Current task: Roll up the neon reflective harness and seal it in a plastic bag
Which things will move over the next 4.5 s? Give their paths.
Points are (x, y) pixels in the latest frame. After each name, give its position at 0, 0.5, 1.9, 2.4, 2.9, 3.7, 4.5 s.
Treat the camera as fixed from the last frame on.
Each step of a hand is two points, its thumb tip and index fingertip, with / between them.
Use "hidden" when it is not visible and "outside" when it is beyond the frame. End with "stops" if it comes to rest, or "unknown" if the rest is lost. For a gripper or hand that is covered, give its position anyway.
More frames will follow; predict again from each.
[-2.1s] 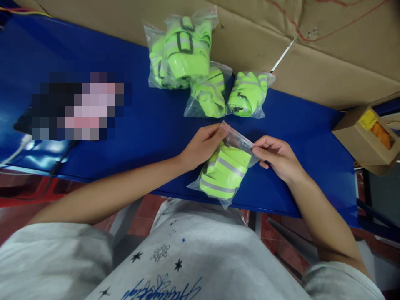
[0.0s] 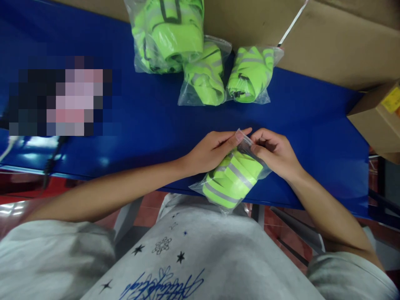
clear zip bag with neon reflective harness: (234, 177) (234, 182) (251, 152) stops
left hand: (246, 134)/(252, 136) (250, 147)/(254, 134) (243, 169)/(258, 128) (224, 115)/(225, 93) (233, 114)/(245, 77) (233, 112)/(242, 87) (306, 260)/(306, 216)
right hand: (249, 147)/(252, 149) (244, 146)/(247, 150) (290, 107)/(293, 94) (288, 105)/(296, 93) (284, 101)/(296, 89) (306, 96)/(332, 80) (361, 106)/(366, 97)

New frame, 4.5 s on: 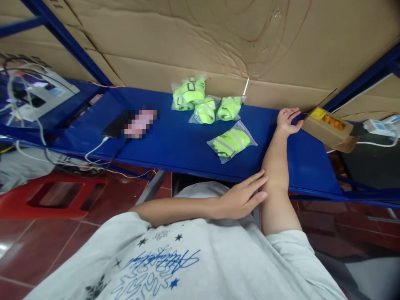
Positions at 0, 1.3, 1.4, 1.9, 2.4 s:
clear zip bag with neon reflective harness: (231, 142) (238, 142) (234, 138) (221, 120) (217, 126)
left hand: (267, 196)/(270, 177) (241, 150)/(238, 131) (237, 146)/(234, 129) (220, 130)/(224, 118) (210, 137)/(218, 123)

